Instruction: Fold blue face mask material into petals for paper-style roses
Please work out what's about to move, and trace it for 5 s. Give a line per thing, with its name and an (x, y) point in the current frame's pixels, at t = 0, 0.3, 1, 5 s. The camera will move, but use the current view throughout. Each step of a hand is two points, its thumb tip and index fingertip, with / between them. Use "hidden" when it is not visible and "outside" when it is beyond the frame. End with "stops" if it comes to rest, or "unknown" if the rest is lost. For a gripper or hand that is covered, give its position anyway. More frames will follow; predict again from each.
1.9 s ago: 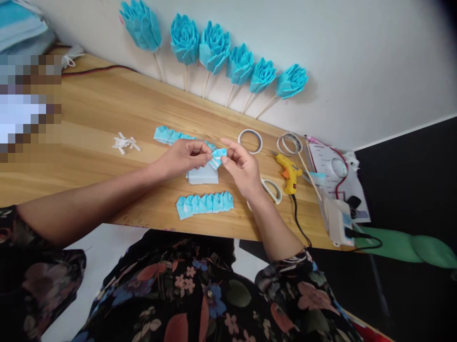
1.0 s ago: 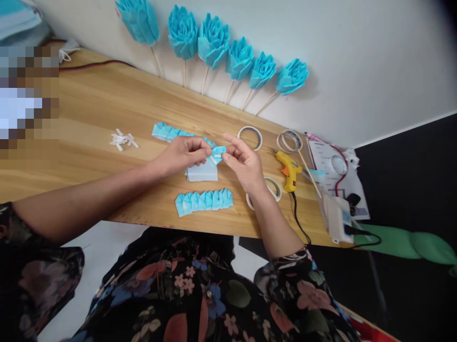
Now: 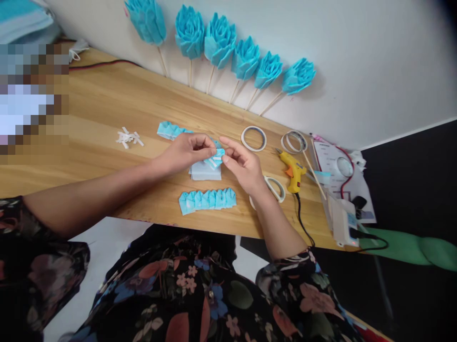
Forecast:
folded blue petal: (216, 157) (223, 154) (223, 154) (238, 137)
right hand: (221, 156)/(218, 139) (227, 151)/(224, 137) (235, 145)/(225, 139) (244, 140)/(238, 150)

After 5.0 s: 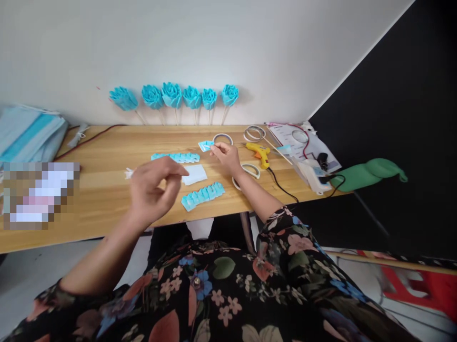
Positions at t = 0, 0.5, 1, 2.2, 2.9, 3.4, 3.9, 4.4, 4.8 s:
folded blue petal: (206, 145) (195, 137) (193, 145) (193, 145) (193, 144) (188, 153) (188, 147) stops
right hand: (210, 146)/(211, 154) (197, 138)/(200, 145) (197, 148)/(198, 152) (197, 149)/(199, 153) (197, 145)/(201, 151) (192, 151)/(196, 158) stops

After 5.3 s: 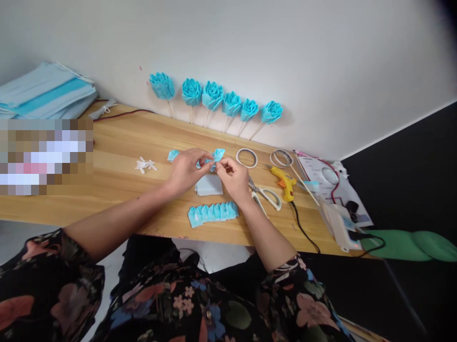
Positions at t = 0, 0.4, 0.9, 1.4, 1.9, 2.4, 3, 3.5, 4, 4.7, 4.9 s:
folded blue petal: (218, 155) (220, 158) (219, 159) (217, 156) (222, 152) (217, 154) (216, 153) (238, 143) (229, 156) (224, 165) (225, 163)
small white tape backing strip: hidden hidden hidden (209, 159) (162, 128) hidden hidden hidden hidden hidden hidden
left hand: (210, 163)/(213, 162) (210, 163)/(213, 164) (210, 163)/(212, 166) (209, 159)/(208, 164) (154, 127)/(154, 134) (146, 158)/(146, 154) (213, 161)/(208, 164) (211, 148)/(212, 149) (211, 160)/(210, 160) (215, 158)/(214, 157) (216, 160)/(214, 163)
right hand: (217, 164)/(217, 170) (217, 166)/(218, 172) (217, 166)/(218, 173) (218, 165)/(218, 171) (222, 160)/(222, 166) (218, 162)/(218, 169) (228, 157)/(220, 163) (246, 140)/(244, 144) (236, 152)/(236, 154) (229, 159)/(228, 160) (229, 158)/(230, 160)

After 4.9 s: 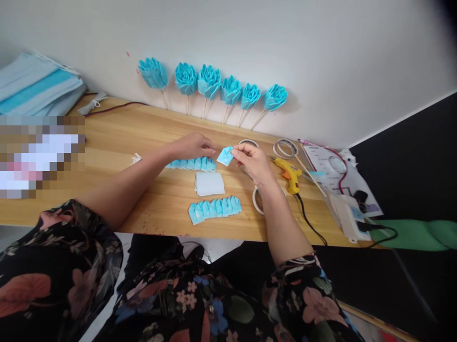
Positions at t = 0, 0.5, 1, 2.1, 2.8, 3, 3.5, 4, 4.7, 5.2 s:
folded blue petal: (226, 156) (226, 155) (222, 159) (221, 161) (221, 162) (220, 163) (220, 162) (221, 156) stops
left hand: (216, 153)/(214, 157) (211, 162)/(214, 161) (216, 151)/(219, 149) (218, 150)/(219, 148) (222, 151)/(221, 149) (223, 154)/(222, 150) (221, 154)/(225, 151) (221, 146)/(224, 143) (221, 146)/(224, 143) (221, 150)/(224, 144)
right hand: (230, 150)/(230, 152) (231, 149)/(230, 151) (226, 153)/(226, 155) (223, 156)/(224, 158) (223, 156)/(224, 158) (222, 157)/(223, 159) (224, 153)/(224, 158) (224, 152)/(225, 160) (224, 153)/(225, 161) (228, 147)/(224, 154)

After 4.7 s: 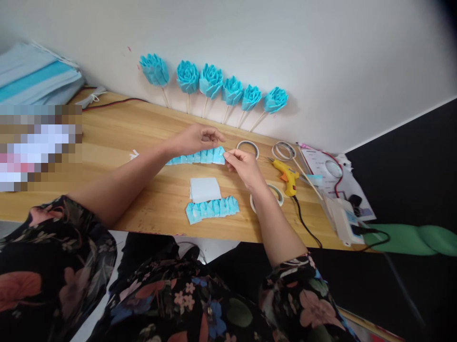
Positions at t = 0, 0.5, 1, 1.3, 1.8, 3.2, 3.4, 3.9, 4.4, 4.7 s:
folded blue petal: (219, 156) (221, 154) (224, 152) (233, 146) (231, 146) (225, 156) (222, 156) stops
long strip of joined blue petals: (194, 158) (195, 158) (199, 157) (224, 147) (205, 137) (214, 147) stops
left hand: (221, 146)/(224, 143) (221, 149)/(224, 144) (222, 145)/(226, 138) (231, 151)/(227, 159) (225, 155)/(216, 156) (217, 155)/(209, 162) (217, 155)/(208, 162) (218, 152)/(206, 161) (218, 155)/(208, 163) (219, 156)/(210, 163)
right hand: (223, 153)/(224, 161) (227, 147)/(223, 154) (216, 158)/(215, 147) (224, 149)/(223, 141) (220, 151)/(223, 141) (237, 142)/(225, 152) (227, 148)/(224, 155) (232, 145)/(224, 154) (227, 149)/(224, 158) (225, 151)/(225, 160)

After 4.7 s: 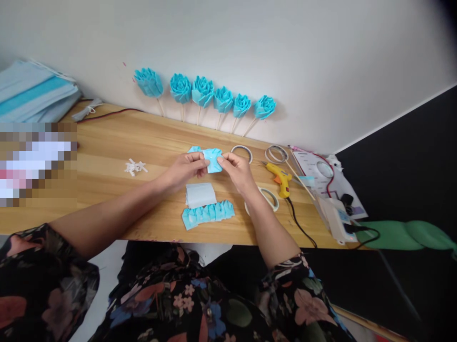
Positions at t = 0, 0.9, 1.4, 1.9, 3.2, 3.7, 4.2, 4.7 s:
long strip of joined blue petals: (206, 155) (201, 145) (199, 144) (204, 137) (227, 163) (226, 162) (243, 144) (196, 141)
left hand: (213, 162)/(204, 169) (192, 136)/(195, 137) (190, 139)/(192, 143) (197, 141)/(192, 154) (209, 160)/(212, 155) (211, 165)/(211, 158) (211, 175)/(209, 170) (214, 164)/(224, 155)
right hand: (219, 157)/(220, 166) (215, 161)/(217, 169) (217, 160)/(217, 167) (224, 156)/(220, 154) (246, 150)/(242, 148) (248, 148)/(242, 145) (264, 132)/(259, 128) (220, 122)/(213, 118)

